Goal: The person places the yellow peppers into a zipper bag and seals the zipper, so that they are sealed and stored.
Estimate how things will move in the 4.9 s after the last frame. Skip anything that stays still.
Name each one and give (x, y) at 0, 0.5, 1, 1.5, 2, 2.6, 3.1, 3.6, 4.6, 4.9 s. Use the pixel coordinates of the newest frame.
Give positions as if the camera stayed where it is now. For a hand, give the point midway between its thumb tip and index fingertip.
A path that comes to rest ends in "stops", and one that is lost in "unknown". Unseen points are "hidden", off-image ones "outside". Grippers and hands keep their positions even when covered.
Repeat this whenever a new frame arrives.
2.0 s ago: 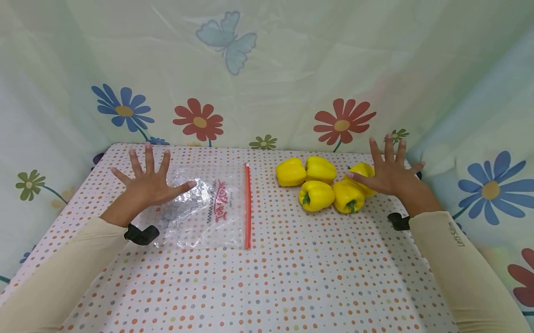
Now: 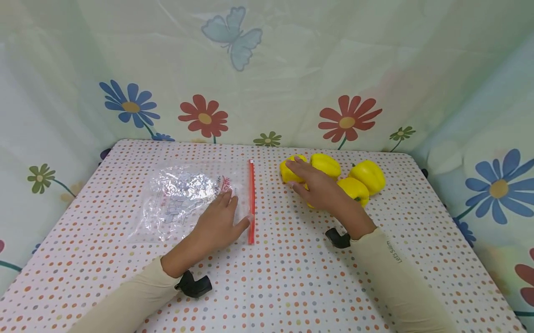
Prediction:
clear zipper bag with red seal: (195, 202) (195, 202) (196, 203) (193, 201) (193, 200) (201, 188) (202, 186) (205, 182) (213, 178) (214, 178)
left hand: (254, 207) (261, 210) (258, 212) (258, 220) (254, 225) (241, 214) (237, 211) (235, 208) (224, 203) (221, 194)
right hand: (300, 175) (278, 193) (271, 197) (267, 199) (265, 198) (268, 190) (265, 190) (261, 190) (255, 193) (255, 192)

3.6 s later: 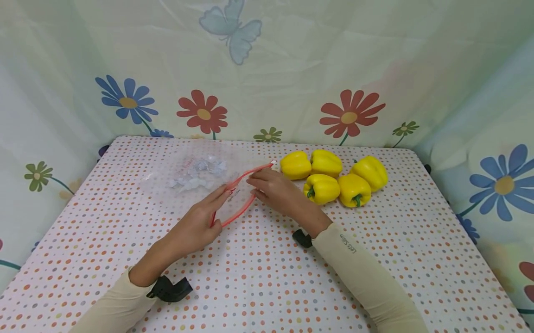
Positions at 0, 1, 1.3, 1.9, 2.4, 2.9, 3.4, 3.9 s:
clear zipper bag with red seal: (204, 179) (212, 174) stops
left hand: (235, 205) (224, 200) (221, 191) (221, 187) (214, 183) (212, 182) (212, 181) (216, 179)
right hand: (262, 187) (256, 190) (256, 189) (283, 183) (326, 182) (334, 188) stops

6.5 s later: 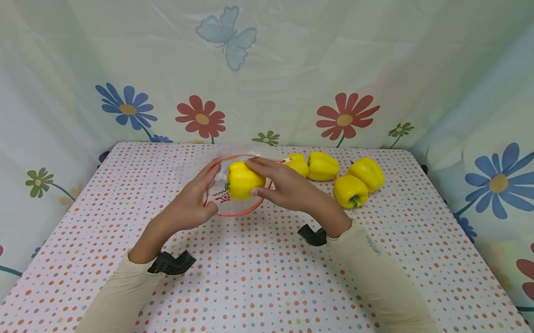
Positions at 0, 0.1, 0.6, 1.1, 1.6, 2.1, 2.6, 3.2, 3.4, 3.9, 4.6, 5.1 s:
yellow bell pepper: (245, 180) (245, 179) (245, 181) (226, 168) (237, 168) stops
right hand: (261, 178) (260, 176) (259, 179) (263, 175) (267, 176) (284, 172) (302, 166) (310, 163) (308, 161) (303, 164) stops

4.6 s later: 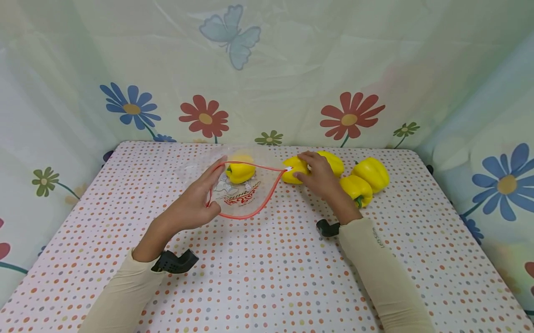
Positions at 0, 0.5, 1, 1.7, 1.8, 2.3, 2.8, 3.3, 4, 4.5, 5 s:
yellow bell pepper: (295, 170) (293, 171) (291, 173) (297, 164) (299, 163) (306, 156) (289, 164) (270, 181) (253, 189) (252, 188) (248, 188)
right hand: (308, 165) (305, 167) (307, 170) (315, 162) (317, 161) (324, 154) (310, 162) (289, 179) (271, 186) (269, 186) (264, 184)

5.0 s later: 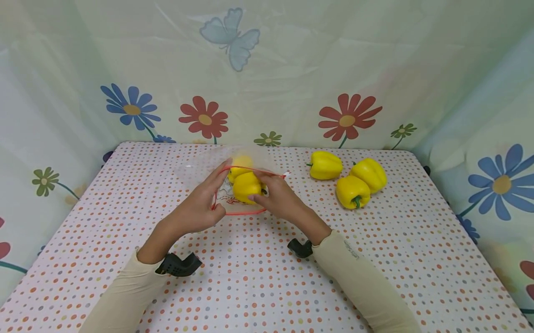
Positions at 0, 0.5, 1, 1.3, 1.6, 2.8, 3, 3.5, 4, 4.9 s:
right hand: (263, 185) (260, 184) (260, 183) (264, 185) (267, 188) (315, 190) (329, 190) (365, 186) (373, 187) (367, 185)

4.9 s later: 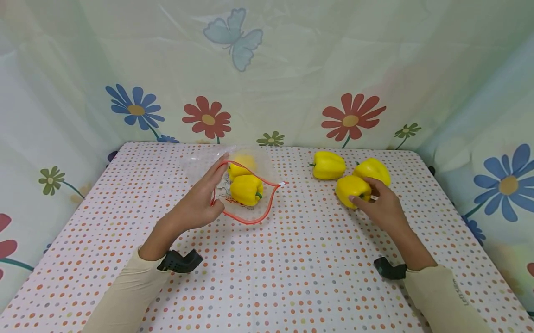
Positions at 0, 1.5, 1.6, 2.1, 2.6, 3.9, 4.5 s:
yellow bell pepper: (242, 166) (243, 166) (243, 165) (242, 166) (242, 165) (235, 152) (235, 151)
yellow bell pepper: (247, 190) (246, 191) (244, 190) (246, 183) (245, 183) (249, 163) (252, 161)
yellow bell pepper: (353, 191) (283, 195) (278, 197) (251, 209) (248, 207) (241, 185) (242, 187)
right hand: (371, 185) (306, 193) (300, 195) (271, 206) (264, 203) (254, 182) (257, 181)

